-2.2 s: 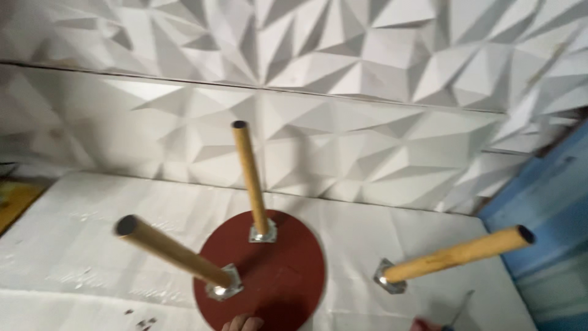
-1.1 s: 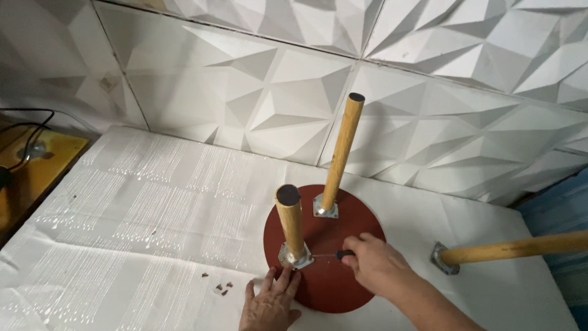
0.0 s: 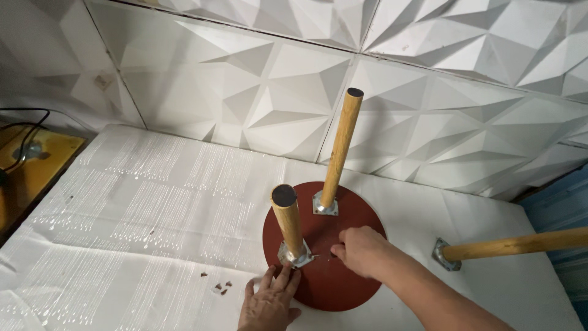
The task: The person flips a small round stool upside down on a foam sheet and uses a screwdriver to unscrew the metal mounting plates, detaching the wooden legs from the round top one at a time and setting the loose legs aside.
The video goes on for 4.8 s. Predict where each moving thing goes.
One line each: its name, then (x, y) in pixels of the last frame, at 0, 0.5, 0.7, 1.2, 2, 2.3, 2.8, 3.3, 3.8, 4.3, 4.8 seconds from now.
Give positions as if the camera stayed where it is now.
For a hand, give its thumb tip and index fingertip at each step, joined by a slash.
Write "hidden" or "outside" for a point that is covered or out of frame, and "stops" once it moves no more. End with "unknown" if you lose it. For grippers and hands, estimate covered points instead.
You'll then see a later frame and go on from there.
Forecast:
screwdriver with blue and black handle: (333, 253) (322, 250) (332, 248) (330, 249) (321, 249) (321, 250) (324, 249) (331, 246) (334, 248) (338, 245) (338, 253)
right hand: (333, 248)/(344, 251) (337, 244)/(326, 239) (345, 249)/(344, 240) (340, 249)/(343, 244) (330, 249)/(325, 233) (340, 249)/(332, 241) (339, 246)/(331, 238) (342, 247)/(340, 239) (341, 245)/(348, 249) (338, 234)/(357, 246) (339, 251)/(353, 251)

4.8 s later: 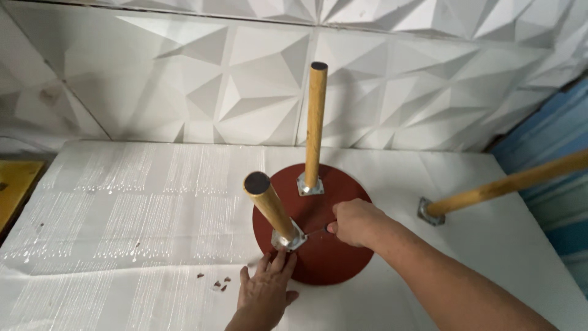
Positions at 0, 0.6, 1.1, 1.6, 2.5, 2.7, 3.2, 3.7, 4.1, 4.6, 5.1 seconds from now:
screwdriver with blue and black handle: (328, 228) (330, 231) (332, 229) (336, 230) (323, 220) (320, 221) (317, 222) (315, 219) (317, 215) (315, 216) (320, 216)
right hand: (329, 226)/(342, 223) (335, 231)/(338, 219) (338, 231)/(342, 225) (343, 233)/(346, 228) (314, 220)/(315, 196) (322, 215)/(317, 190) (316, 212)/(316, 189) (306, 221)/(307, 196) (312, 220)/(310, 200) (309, 224)/(306, 200) (319, 220)/(311, 198)

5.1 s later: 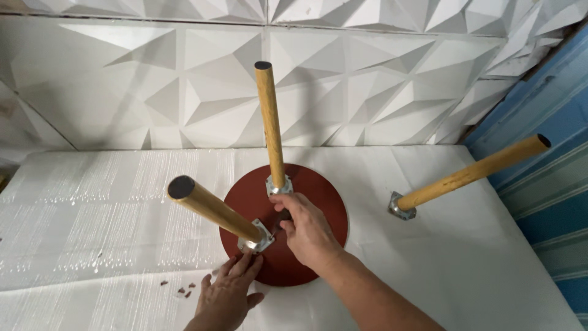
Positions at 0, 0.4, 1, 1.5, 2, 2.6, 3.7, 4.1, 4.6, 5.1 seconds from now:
screwdriver with blue and black handle: (283, 217) (282, 221) (279, 217) (282, 216) (282, 222) (289, 226) (324, 238) (319, 232) (301, 226) (294, 225)
left hand: (260, 300)/(259, 259) (261, 296)/(258, 257) (261, 298)/(260, 257) (253, 260)/(252, 247) (267, 276)/(267, 254) (265, 278)/(267, 255) (271, 259)/(272, 234) (275, 259)/(271, 235) (264, 282)/(258, 251) (256, 284)/(256, 255)
right hand: (282, 221)/(273, 200) (283, 224)/(276, 200) (276, 226)/(275, 208) (278, 227)/(280, 208) (286, 228)/(278, 209) (300, 224)/(294, 216) (336, 246)/(332, 231) (331, 240)/(327, 227) (310, 231)/(305, 218) (304, 227)/(299, 218)

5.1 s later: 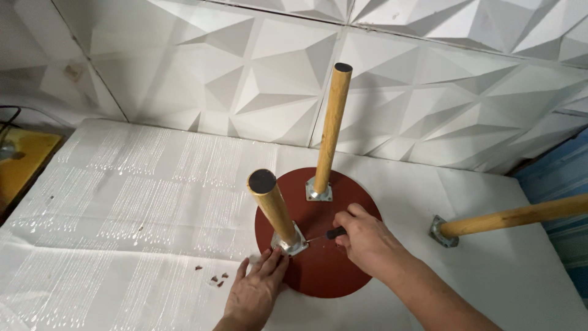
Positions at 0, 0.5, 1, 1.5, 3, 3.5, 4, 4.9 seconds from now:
screwdriver with blue and black handle: (333, 234) (330, 233) (318, 232) (317, 227) (320, 233) (327, 232) (322, 231) (331, 226)
right hand: (343, 238)/(338, 227) (339, 237)/(338, 227) (316, 237)/(300, 234) (318, 230)/(307, 212) (330, 232)/(325, 219) (338, 229)/(332, 222) (338, 232)/(327, 224) (342, 225)/(337, 215)

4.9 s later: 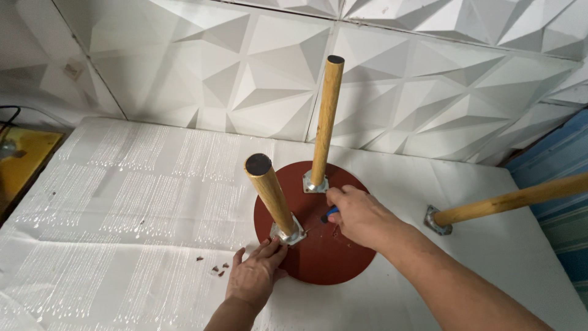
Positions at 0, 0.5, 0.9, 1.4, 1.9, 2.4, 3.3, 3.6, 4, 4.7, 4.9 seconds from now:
screwdriver with blue and black handle: (327, 217) (327, 229) (326, 214) (310, 200) (307, 199) (317, 197) (321, 213) (322, 216) (325, 220) (315, 221) (324, 218)
round red stool with wooden legs: (316, 223) (316, 223) (316, 223) (316, 223) (316, 225) (318, 222) (323, 255) (320, 262) stops
left hand: (284, 274)/(283, 246) (281, 280)/(283, 250) (283, 279)/(284, 251) (277, 280)/(281, 256) (275, 278)/(278, 259) (298, 225)/(278, 215) (287, 264)/(273, 221) (288, 305)/(274, 259) (293, 301)/(279, 254) (289, 321)/(277, 255) (292, 315)/(279, 249)
right hand: (338, 216)/(333, 206) (335, 228)/(339, 218) (333, 214)/(335, 202) (318, 199)/(315, 187) (315, 198)/(310, 190) (315, 202)/(317, 187) (324, 213)/(329, 205) (327, 218)/(328, 211) (344, 232)/(330, 219) (322, 220)/(313, 214) (330, 217)/(332, 206)

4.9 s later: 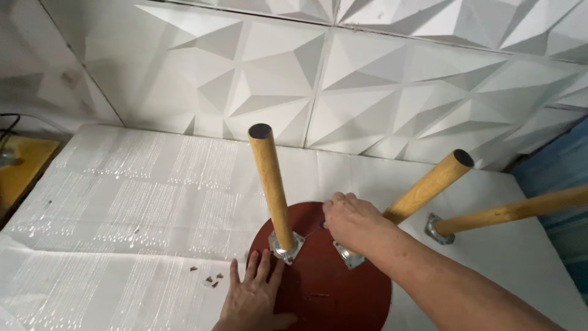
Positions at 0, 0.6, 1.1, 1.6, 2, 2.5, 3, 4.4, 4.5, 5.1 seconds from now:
screwdriver with blue and black handle: (323, 225) (318, 211) (317, 214) (316, 216) (320, 215) (319, 215) (313, 216) (327, 215) (325, 214) (331, 217)
left hand: (291, 325)/(278, 257) (292, 303)/(279, 243) unknown
right hand: (329, 225)/(331, 213) (331, 205)/(325, 202) (330, 212)/(325, 207) (331, 213)/(326, 206) (330, 211)/(328, 201) (334, 214)/(329, 207) (333, 215)/(322, 207) (343, 217)/(334, 208) (344, 220)/(332, 208) (337, 205)/(345, 210)

